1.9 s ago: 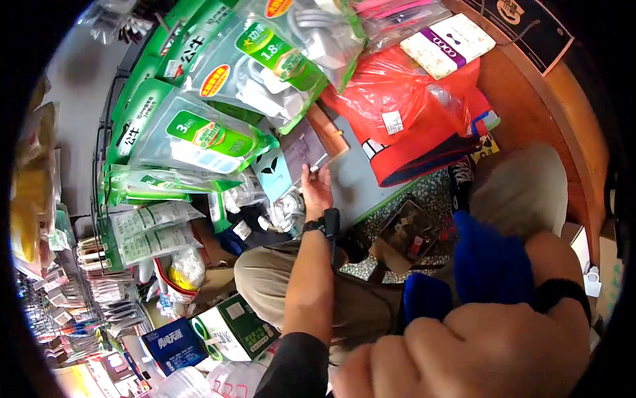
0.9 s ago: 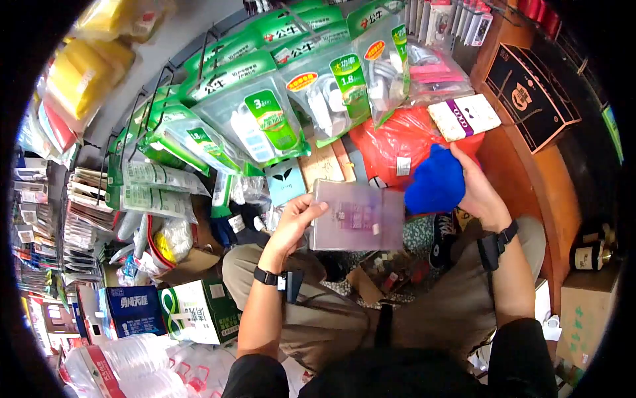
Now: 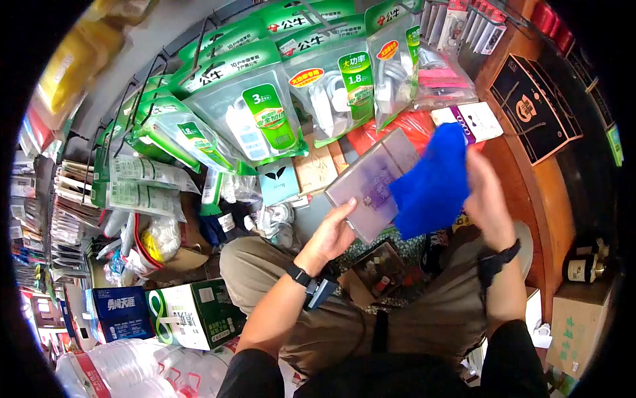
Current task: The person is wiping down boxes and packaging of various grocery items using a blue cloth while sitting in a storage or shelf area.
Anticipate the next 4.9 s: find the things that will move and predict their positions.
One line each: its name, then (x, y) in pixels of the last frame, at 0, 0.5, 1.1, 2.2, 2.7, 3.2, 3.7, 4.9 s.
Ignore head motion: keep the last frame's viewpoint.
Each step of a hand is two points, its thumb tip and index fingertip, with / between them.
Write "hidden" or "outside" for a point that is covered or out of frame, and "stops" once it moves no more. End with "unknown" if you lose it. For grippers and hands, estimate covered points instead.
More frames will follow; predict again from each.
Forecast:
blue cloth: (435, 186) (349, 203) (366, 197) (404, 154) (429, 138) (463, 159) (372, 215) (450, 155)
flat pink-purple plastic package: (374, 185) (395, 175) (412, 166) (377, 196) (393, 200) (386, 192) (418, 221) (366, 181)
left hand: (353, 199)/(368, 188) (327, 201)/(360, 191) (335, 192)/(367, 183) (366, 204)/(376, 187) (364, 213)/(375, 198) (357, 204)/(362, 193) (386, 237)/(385, 219) (320, 190)/(339, 179)
right hand: (469, 150)/(447, 144) (352, 236)/(340, 196) (363, 226)/(352, 190) (418, 172)/(414, 130) (445, 143)/(448, 138) (469, 147)/(463, 153) (358, 220)/(372, 205) (464, 145)/(462, 133)

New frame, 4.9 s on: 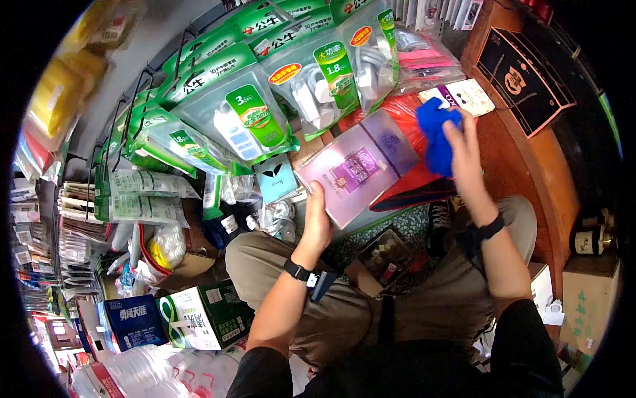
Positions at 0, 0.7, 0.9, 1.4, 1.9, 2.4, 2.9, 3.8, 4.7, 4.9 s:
blue cloth: (437, 132) (406, 163) (435, 140) (473, 131) (449, 133) (454, 173) (464, 149) (385, 214) (415, 186) (428, 165)
flat pink-purple plastic package: (357, 168) (356, 172) (362, 165) (355, 161) (358, 163) (357, 161) (377, 174) (381, 160) (346, 196) (359, 161)
left hand: (311, 181)/(331, 168) (325, 190)/(339, 180) (314, 187)/(330, 175) (313, 182)/(327, 169) (316, 183)/(331, 172) (318, 178)/(332, 168) (339, 185)/(350, 182) (323, 191)/(358, 181) (425, 245)/(399, 183) (400, 226)/(386, 171)
right hand: (449, 121)/(448, 110) (410, 154)/(416, 141) (442, 127)/(450, 123) (481, 106)/(455, 107) (477, 108)/(458, 100) (453, 141)/(440, 133) (419, 161)/(420, 130) (368, 252)/(354, 231) (391, 185)/(387, 160) (404, 162)/(412, 136)

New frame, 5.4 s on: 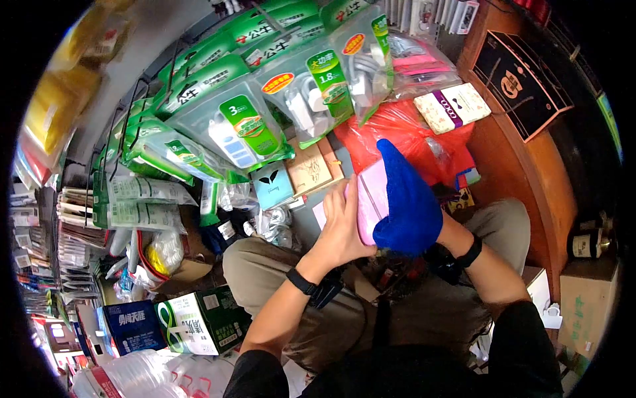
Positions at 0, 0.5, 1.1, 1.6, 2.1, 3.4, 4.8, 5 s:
blue cloth: (408, 206) (433, 163) (416, 193) (393, 208) (407, 189) (423, 185) (428, 173) (408, 188)
flat pink-purple plastic package: (368, 201) (409, 231) (367, 185) (355, 187) (356, 197) (366, 205) (380, 196) (378, 209)
left hand: (375, 243)/(353, 172) (397, 278)/(395, 194) (384, 215)/(328, 176) (378, 206)/(320, 179) (402, 240)/(416, 212) (349, 222)/(337, 217) (353, 226)/(356, 207) (373, 224)/(372, 205)
right hand: (377, 222)/(388, 154) (404, 168)/(407, 155) (393, 187)/(402, 155) (381, 193)/(391, 169) (392, 181)/(382, 168) (404, 182)/(400, 168) (414, 154)/(407, 160) (384, 189)/(389, 188)

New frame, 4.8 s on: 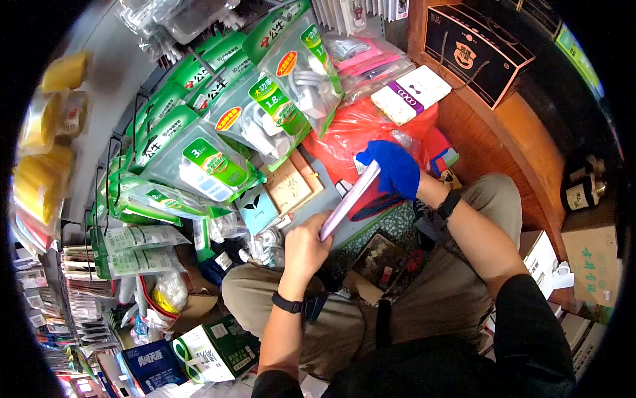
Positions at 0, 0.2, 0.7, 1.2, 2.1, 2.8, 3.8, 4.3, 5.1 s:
blue cloth: (394, 167) (377, 187) (383, 171) (378, 186) (383, 208) (358, 233) (390, 189) (389, 159) (380, 173)
flat pink-purple plastic package: (350, 201) (351, 214) (339, 205) (336, 225) (328, 201) (326, 205) (339, 236) (350, 220) (342, 206)
left hand: (331, 235)/(329, 217) (349, 229)/(344, 211) (333, 228)/(333, 198) (345, 241)/(352, 209) (315, 224)/(304, 191) (317, 214)/(334, 216) (341, 226)/(353, 243) (320, 211)/(332, 215) (312, 210)/(306, 208)
right hand: (374, 152)/(370, 160) (353, 193)/(358, 191) (365, 184)/(359, 179) (361, 183)/(358, 182) (373, 182)/(357, 174) (347, 241)/(343, 230) (388, 175)/(396, 168) (399, 124)/(379, 131) (381, 179)/(368, 161)

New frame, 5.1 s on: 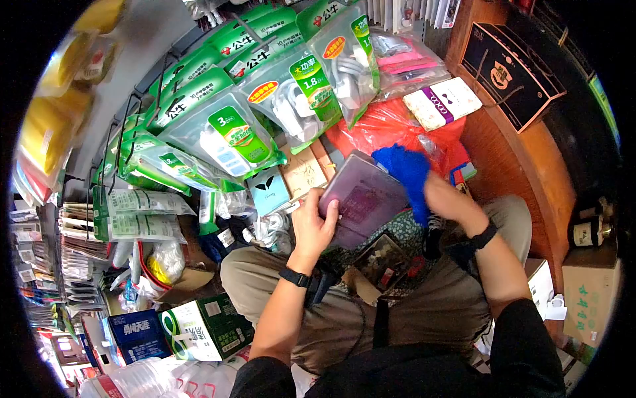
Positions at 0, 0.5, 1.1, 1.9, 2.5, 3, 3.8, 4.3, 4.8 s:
blue cloth: (407, 174) (394, 183) (430, 225) (433, 204) (411, 202) (465, 148) (453, 143) (455, 202) (441, 204)
flat pink-purple plastic package: (363, 200) (392, 249) (364, 226) (383, 168) (392, 142) (452, 99) (451, 100) (420, 158) (348, 180)
white COCO box with purple band: (442, 103) (442, 103) (442, 103) (442, 103) (442, 103) (442, 103) (432, 105) (413, 133) (386, 170)
left hand: (332, 199)/(326, 197) (381, 226)/(369, 221) (341, 202)/(338, 206) (324, 185)/(331, 191) (348, 180)/(357, 177) (359, 192)/(370, 194) (369, 200)/(377, 206) (350, 185)/(362, 181) (341, 195)/(335, 184)
right hand: (409, 180)/(397, 160) (395, 174)/(393, 178) (389, 203)/(391, 200) (443, 132)/(415, 145) (413, 160)/(410, 172) (464, 109)/(463, 122) (459, 107)/(446, 114) (440, 171)/(429, 166) (413, 166)/(407, 162)

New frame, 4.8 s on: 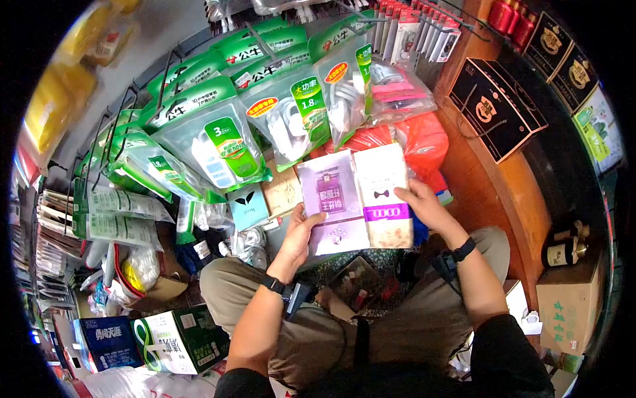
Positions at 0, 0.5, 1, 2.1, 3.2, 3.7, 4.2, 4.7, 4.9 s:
blue cloth: (420, 229) (397, 246) hidden (481, 268) (501, 244) (502, 226) (494, 234) (403, 153) (343, 237)
flat pink-purple plastic package: (332, 202) (326, 212) (375, 213) (461, 188) hidden hidden hidden hidden hidden
white COCO box with purple band: (385, 196) (353, 215) (343, 221) (512, 199) (530, 187) (530, 178) (518, 181) stops
left hand: (324, 215)/(318, 204) (324, 210)/(332, 211) (332, 214)/(334, 214) (344, 215)/(359, 221) (354, 233)/(360, 242) (356, 237)/(360, 246) (359, 249)/(356, 248) (325, 220)/(348, 225) (316, 213)/(328, 212)
right hand: (397, 192)/(390, 188) (375, 205)/(378, 200) (366, 214)/(376, 209) (501, 230)/(489, 217) (522, 213)/(504, 219) (519, 205)/(513, 205) (498, 224)/(495, 215) (434, 156)/(416, 162) (335, 227)/(330, 232)

